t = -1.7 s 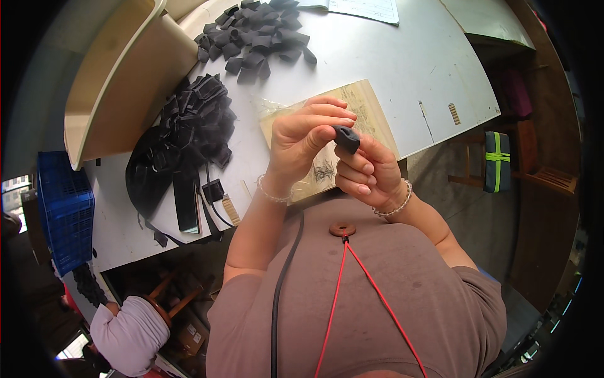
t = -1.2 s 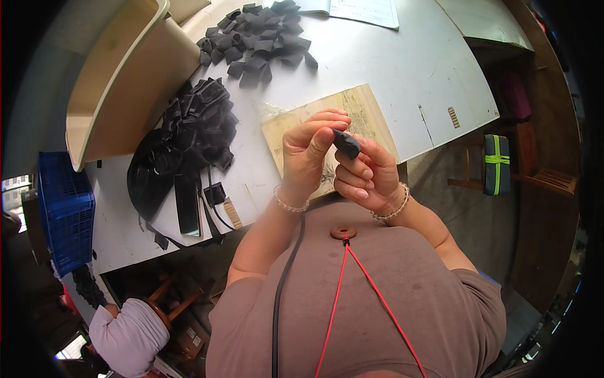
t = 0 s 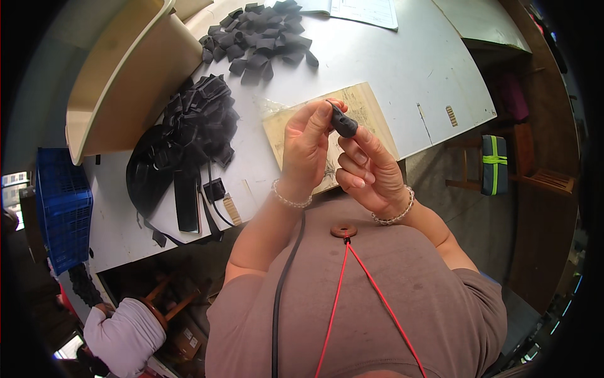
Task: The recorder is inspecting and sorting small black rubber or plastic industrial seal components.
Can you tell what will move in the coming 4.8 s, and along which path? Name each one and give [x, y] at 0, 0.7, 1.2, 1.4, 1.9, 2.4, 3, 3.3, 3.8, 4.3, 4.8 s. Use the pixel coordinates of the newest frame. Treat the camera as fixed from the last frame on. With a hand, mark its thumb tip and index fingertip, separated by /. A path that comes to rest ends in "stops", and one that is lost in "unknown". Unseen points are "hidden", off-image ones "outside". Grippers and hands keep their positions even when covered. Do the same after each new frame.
small black fabric piece: [343, 123] [340, 123] [340, 127] [339, 125] [336, 129] [335, 132] [339, 134] [340, 134] [340, 137] [335, 129] [332, 125]
left hand: [318, 108]/[336, 106] [323, 117]/[341, 115] [335, 126]/[343, 113] [335, 126]/[341, 116] [345, 135]/[342, 121] [349, 138]/[344, 124] [341, 140]/[344, 126] [335, 138]/[342, 128] [334, 140]/[344, 131] [337, 130]/[335, 116] [329, 128]/[328, 110]
right hand: [362, 125]/[353, 135] [360, 124]/[346, 130] [357, 125]/[349, 137] [356, 124]/[348, 135] [358, 125]/[347, 138] [357, 131]/[348, 139] [353, 132]/[346, 138] [352, 135]/[348, 143] [352, 135]/[349, 144] [353, 136]/[352, 117] [342, 130]/[348, 124]

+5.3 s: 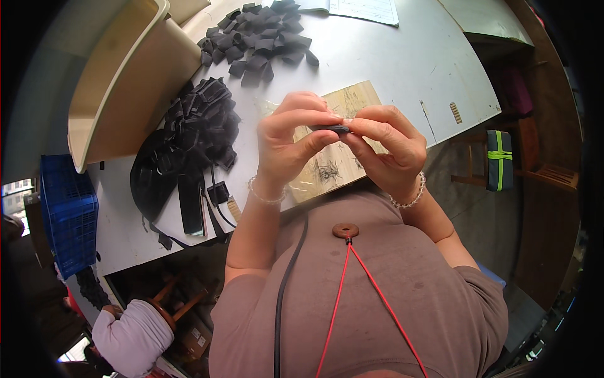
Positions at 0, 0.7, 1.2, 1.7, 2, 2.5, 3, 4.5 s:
small black fabric piece: [331, 129] [336, 125] [347, 133] [358, 133] [345, 132] [337, 132] [341, 131] [342, 125]
left hand: [336, 132]/[334, 116] [336, 131]/[338, 120] [344, 136]/[342, 121] [350, 139]/[349, 121] [332, 135]/[334, 122] [340, 142]/[336, 114] [331, 136]/[335, 122] [326, 121]/[329, 114]
right hand: [344, 133]/[349, 123] [346, 132]/[356, 128] [361, 133]/[365, 120] [373, 133]/[371, 122] [356, 134]/[361, 120] [343, 134]/[346, 123] [342, 136]/[346, 126] [342, 131]/[348, 118]

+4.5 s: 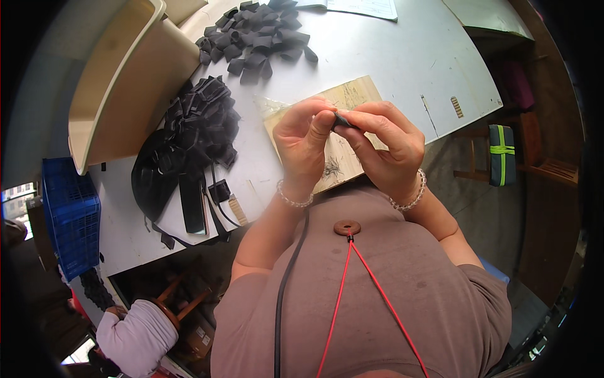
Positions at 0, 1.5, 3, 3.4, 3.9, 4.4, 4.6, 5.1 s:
small black fabric piece: [342, 121] [338, 126] [332, 128] [335, 125] [336, 129] stops
left hand: [325, 117]/[328, 109] [331, 123]/[331, 117] [328, 118]/[322, 114] [330, 118]/[322, 113] [329, 124]/[319, 117] [328, 128]/[315, 120] [329, 130]/[315, 123] [331, 126]/[325, 121]
right hand: [342, 126]/[347, 113] [341, 131]/[346, 120] [339, 126]/[346, 117] [342, 132]/[352, 117] [440, 359]/[427, 375] [468, 334]/[447, 358] [395, 194]/[401, 161] [336, 131]/[341, 121]

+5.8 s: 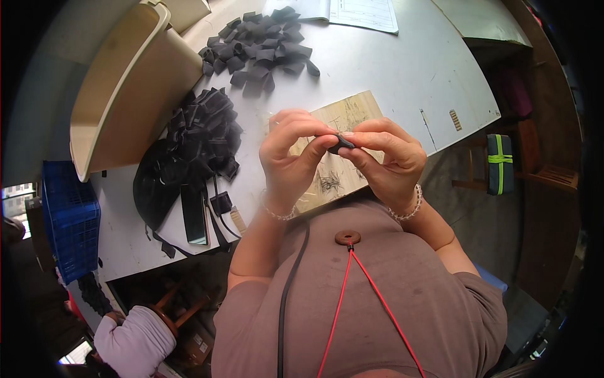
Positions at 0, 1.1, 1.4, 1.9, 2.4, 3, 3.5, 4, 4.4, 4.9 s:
small black fabric piece: [340, 144] [345, 143] [341, 144] [340, 146] [339, 140] [351, 109] [287, 35] hidden hidden hidden
left hand: [337, 138]/[328, 135] [334, 142]/[332, 136] [333, 139]/[330, 134] [334, 141]/[328, 135] [331, 137]/[330, 132] [340, 98]/[336, 96] [284, 40]/[279, 48] [219, 107]/[214, 100] [214, 107]/[212, 108] [207, 120]/[204, 119]
right hand: [341, 152]/[347, 137] [339, 150]/[343, 137] [339, 147]/[345, 133] [340, 149]/[347, 137] [335, 145]/[343, 133] [354, 108]/[352, 108] [353, 120]/[350, 106] [371, 125]/[366, 117] [381, 131]/[376, 122] [372, 157]/[369, 146]

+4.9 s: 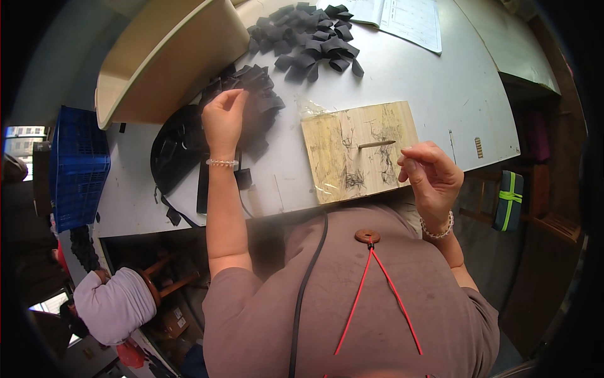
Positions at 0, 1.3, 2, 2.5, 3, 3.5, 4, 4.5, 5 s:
small black fabric piece: [251, 106] [369, 165] [382, 169] [381, 179] [391, 167] [380, 180] [391, 191] [390, 134] [395, 150]
left hand: [246, 94]/[243, 93] [365, 177]/[366, 169] [371, 173]/[374, 164] [371, 178]/[375, 177] [375, 173]/[379, 150] [372, 172]/[374, 168] [373, 174]/[377, 190] [355, 124]/[377, 137] [370, 142]/[376, 158]
right hand: [406, 162]/[406, 150] [377, 175]/[375, 162] [387, 175]/[387, 171] [396, 179]/[390, 185] [400, 174]/[397, 169] [392, 186]/[385, 186] [405, 180]/[398, 192] [404, 131]/[402, 145] [407, 138]/[407, 160]

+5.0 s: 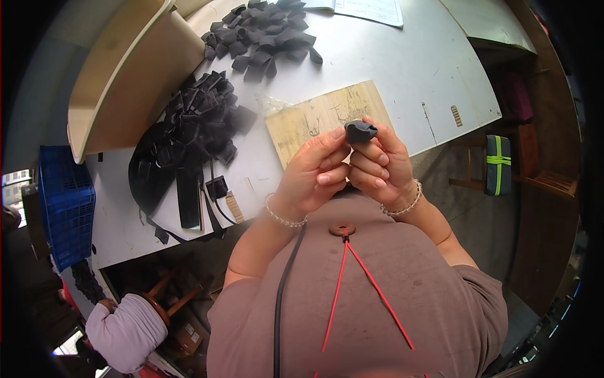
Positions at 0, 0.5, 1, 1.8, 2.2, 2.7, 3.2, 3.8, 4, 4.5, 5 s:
small black fabric piece: [360, 132] [359, 127] [359, 138] [346, 130] [353, 134] [356, 130] [346, 130] [339, 127] [331, 121] [334, 127] [341, 131]
left hand: [331, 128]/[339, 144] [351, 132]/[354, 119] [352, 139]/[355, 124] [354, 137]/[352, 113] [355, 140]/[355, 119] [347, 137]/[348, 121] [333, 128]/[340, 118] [312, 122]/[331, 118] [299, 116]/[322, 111] [315, 124]/[332, 120] [324, 129]/[336, 122]
right hand: [371, 117]/[373, 141] [371, 119]/[363, 130] [367, 126]/[354, 136] [361, 137]/[364, 113] [357, 140]/[364, 130] [355, 138]/[361, 127] [350, 134]/[357, 124] [345, 138]/[353, 124] [337, 132]/[343, 117] [341, 132]/[342, 121] [361, 127]/[352, 128]

